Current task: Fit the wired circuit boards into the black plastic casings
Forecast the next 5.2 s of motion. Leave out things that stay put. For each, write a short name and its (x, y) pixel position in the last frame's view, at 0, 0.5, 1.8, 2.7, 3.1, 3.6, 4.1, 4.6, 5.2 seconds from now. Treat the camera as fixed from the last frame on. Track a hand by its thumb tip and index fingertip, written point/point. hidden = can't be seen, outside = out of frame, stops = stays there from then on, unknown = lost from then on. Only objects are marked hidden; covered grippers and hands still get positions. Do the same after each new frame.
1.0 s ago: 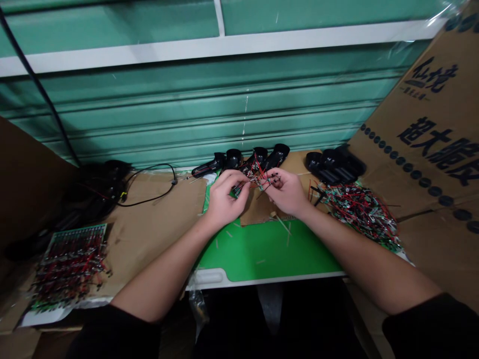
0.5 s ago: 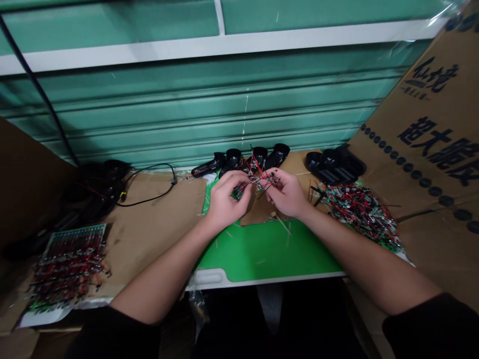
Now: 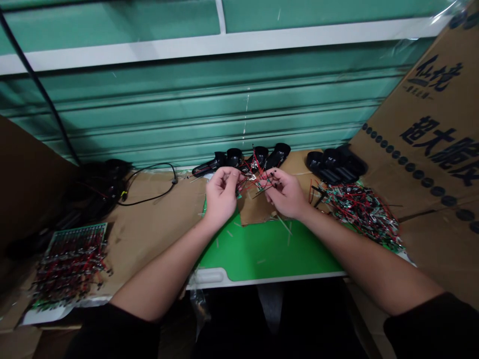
left hand: (241, 169)/(241, 175) (249, 177)/(247, 177) (249, 176)/(246, 179) (249, 176)/(244, 179) (244, 172)/(238, 176) (244, 171)/(238, 175) (239, 171)/(236, 174) (238, 171)/(235, 174) (243, 171)/(239, 177)
right hand: (259, 181)/(261, 183) (258, 183)/(260, 184) (255, 188)/(258, 187) (260, 182)/(261, 183) (267, 171)/(268, 174) (265, 173)/(268, 178) (266, 178)/(268, 180) (272, 172)/(274, 176) (270, 173)/(269, 175)

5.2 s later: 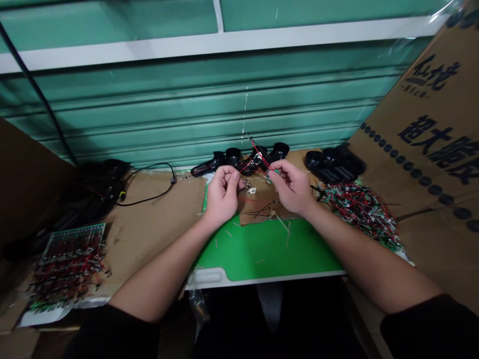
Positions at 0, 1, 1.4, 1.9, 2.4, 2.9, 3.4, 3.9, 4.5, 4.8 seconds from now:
strip of wired circuit boards: (245, 186) (246, 195) (245, 196) (173, 205) stops
strip of wired circuit boards: (265, 173) (263, 174) (265, 184) (266, 168) (258, 169) (253, 178) (262, 168) (252, 174) (254, 180) (256, 184)
left hand: (241, 171)/(238, 177) (249, 175)/(245, 179) (248, 173)/(242, 178) (217, 211)/(213, 207) unknown
right hand: (269, 173)/(268, 175) (264, 180)/(263, 184) (259, 188)/(260, 192) (265, 172)/(269, 172) (258, 179)/(259, 175) (253, 184)/(258, 186) (259, 177)/(263, 176) (253, 184)/(257, 180) (250, 186)/(257, 189) (248, 186)/(258, 189)

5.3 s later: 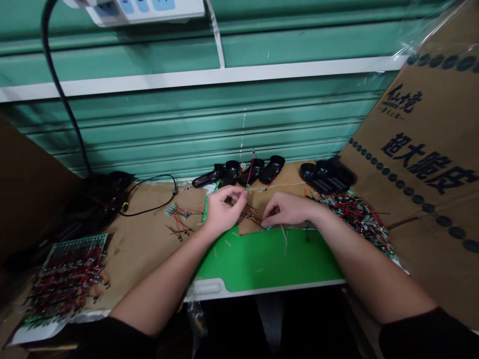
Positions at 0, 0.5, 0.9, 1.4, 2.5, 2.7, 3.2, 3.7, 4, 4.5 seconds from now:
black plastic casing: (312, 177) (311, 175) (306, 176) (259, 183) (243, 202) (241, 200) (238, 199) (238, 198) (238, 196) (243, 192)
small wired circuit board: (247, 186) (244, 183) (244, 182) hidden (257, 201) (256, 202) (254, 201) (258, 194) (261, 190) (256, 198)
right hand: (260, 224)/(265, 226) (306, 185)/(318, 175) (307, 188)/(317, 176) (257, 195)/(269, 189) (260, 197)/(258, 208) (259, 204)/(258, 209) (260, 203)/(253, 205) (258, 195)/(258, 195) (263, 192)/(255, 185) (257, 200)/(254, 196)

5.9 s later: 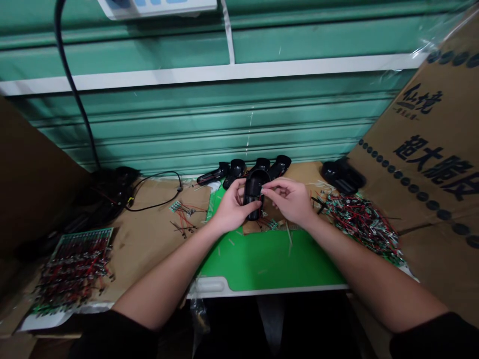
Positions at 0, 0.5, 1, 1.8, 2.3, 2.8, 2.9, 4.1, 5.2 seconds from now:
black plastic casing: (254, 193) (255, 194) (256, 195) (258, 196) (297, 163) (295, 169) (294, 171) (299, 168) (299, 168)
strip of wired circuit boards: (268, 222) (268, 222) (268, 222) (268, 222) (268, 222) (268, 222) (268, 222) (259, 198) (264, 187)
left hand: (265, 206)/(252, 186) (265, 205)/(252, 184) (264, 205)/(253, 183) (266, 206)/(256, 185) (251, 208)/(257, 193) (250, 217)/(261, 206) (251, 217)/(261, 205) (208, 167)/(219, 175) (254, 201)/(255, 204)
right hand: (261, 190)/(262, 189) (261, 189)/(267, 188) (259, 192)/(265, 201) (258, 192)/(268, 203) (299, 163)/(300, 169) unknown

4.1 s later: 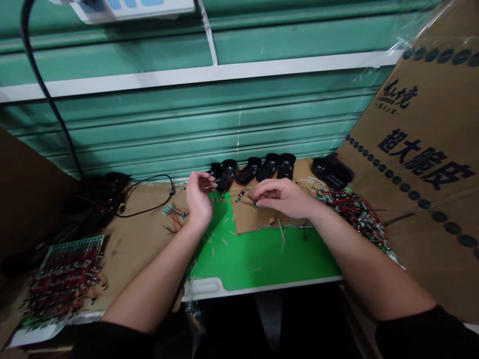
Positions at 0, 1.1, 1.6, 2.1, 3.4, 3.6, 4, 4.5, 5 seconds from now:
black plastic casing: (326, 172) (326, 172) (326, 172) (326, 172) (315, 160) (276, 163) (238, 194) (240, 200) (237, 199)
strip of wired circuit boards: (247, 198) (253, 187) (255, 187) (252, 224) (251, 241) stops
small wired circuit board: hidden hidden (232, 182) (237, 182) (252, 194) (253, 196) (246, 188) (253, 211) (260, 197)
left hand: (197, 170)/(209, 177) (245, 201)/(246, 204) (232, 188)/(234, 190) (235, 188)/(237, 189) (251, 198)/(249, 199) (251, 202)/(250, 202) (245, 194)/(243, 193) (251, 211)/(249, 212) (249, 204)/(242, 200)
right hand: (255, 205)/(252, 200) (246, 197)/(248, 198) (246, 192)/(251, 194) (268, 241)/(266, 239) (313, 174)/(323, 164) (277, 178)/(290, 171) (253, 194)/(255, 195) (253, 208)/(254, 214) (260, 200)/(256, 195)

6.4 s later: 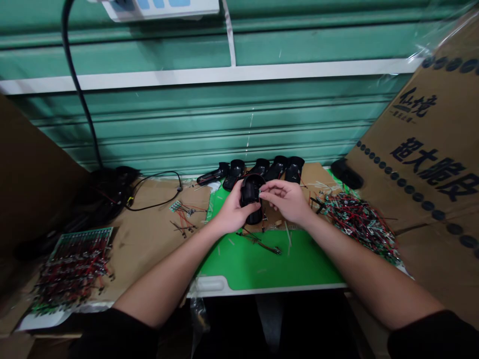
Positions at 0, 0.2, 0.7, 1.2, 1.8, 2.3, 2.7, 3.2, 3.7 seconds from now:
black plastic casing: (252, 197) (253, 197) (253, 198) (254, 198) (254, 198) (254, 200) (254, 201) (259, 194) (318, 170)
left hand: (263, 206)/(255, 183) (263, 206)/(255, 183) (263, 206)/(256, 184) (262, 206)/(256, 184) (262, 207)/(257, 183) (262, 208)/(257, 185) (262, 209)/(258, 186) (263, 204)/(257, 185) (262, 205)/(258, 194)
right hand: (258, 196)/(260, 191) (259, 193)/(260, 191) (259, 194)/(260, 192) (257, 196)/(261, 194) (256, 196)/(260, 198) (257, 197)/(262, 201) (257, 199)/(263, 206) (264, 190)/(270, 197) (328, 171)/(327, 175)

